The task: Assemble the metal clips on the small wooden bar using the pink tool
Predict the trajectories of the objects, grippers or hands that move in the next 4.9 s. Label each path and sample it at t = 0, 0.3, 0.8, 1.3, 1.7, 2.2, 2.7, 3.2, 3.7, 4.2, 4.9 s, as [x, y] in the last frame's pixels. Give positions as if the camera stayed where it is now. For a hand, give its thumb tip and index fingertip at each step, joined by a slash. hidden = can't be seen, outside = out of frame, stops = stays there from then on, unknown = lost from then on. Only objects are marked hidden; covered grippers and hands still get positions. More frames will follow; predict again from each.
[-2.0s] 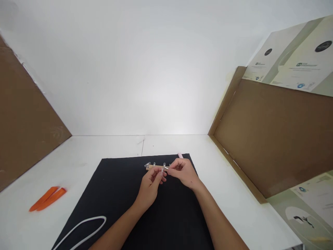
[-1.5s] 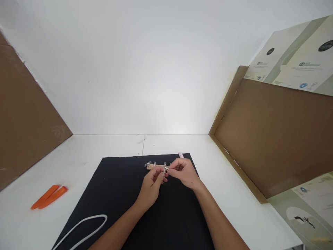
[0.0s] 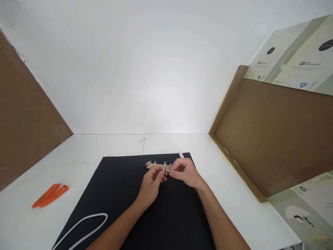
small thin white stick tool: [168, 171] [168, 168] [169, 167] [169, 171] [168, 167] [169, 165] [170, 161] [170, 163] [167, 170] stops
right hand: [169, 172]/[173, 173] [169, 170]/[173, 171] [169, 169]/[173, 170] [169, 173]/[174, 173] [168, 170]/[172, 171] [169, 168]/[173, 169] [170, 164]/[174, 166] [170, 166]/[173, 167] [168, 172]/[171, 172] [169, 169]/[172, 170] [167, 169]/[170, 169]

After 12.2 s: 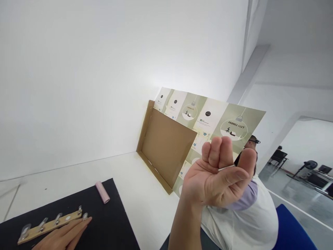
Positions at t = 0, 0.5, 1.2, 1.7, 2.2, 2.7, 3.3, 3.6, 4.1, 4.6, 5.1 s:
small thin white stick tool: [226, 168] [177, 166] [138, 164] [96, 204] [94, 204] [98, 200] [93, 211] [91, 213] [95, 208] [97, 204] [95, 204]
small metal clip with clear tip: hidden [87, 216] [83, 213] [84, 215] [86, 216] [87, 215] [87, 215] [88, 217] [70, 213] stops
right hand: [245, 172]/[253, 149] [235, 178]/[234, 162] [141, 165]/[141, 153] [93, 208]/[95, 202] [92, 207]/[96, 205] [96, 203]/[101, 202] [92, 215]/[98, 210] [91, 215]/[97, 211] [95, 212]/[100, 208] [97, 207]/[102, 203] [94, 210]/[99, 204]

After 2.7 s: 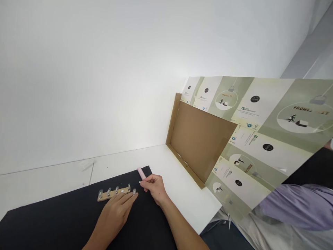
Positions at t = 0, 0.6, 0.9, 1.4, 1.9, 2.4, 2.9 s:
small thin white stick tool: [141, 181] [138, 189] [137, 190] [140, 187] [141, 184] [139, 184] [137, 184]
small metal clip with clear tip: [134, 191] [134, 191] [135, 193] [123, 187] stops
left hand: [131, 201]/[139, 194] [131, 202]/[139, 194] [132, 203]/[141, 195] [124, 198]/[127, 187] [124, 202]/[126, 193] [129, 199]/[131, 187] [129, 200]/[132, 186]
right hand: [140, 183]/[143, 183] [138, 192]/[141, 189] [137, 192]/[141, 190] [140, 190]/[143, 187] [141, 186]/[143, 184] [139, 188]/[142, 184] [137, 187]/[140, 184]

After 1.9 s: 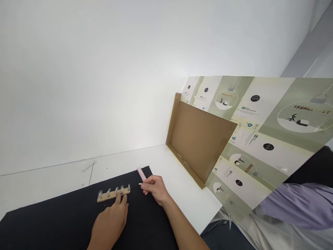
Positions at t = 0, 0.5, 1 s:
left hand: [124, 203]/[126, 194] [129, 200]/[131, 187] [129, 200]/[132, 187]

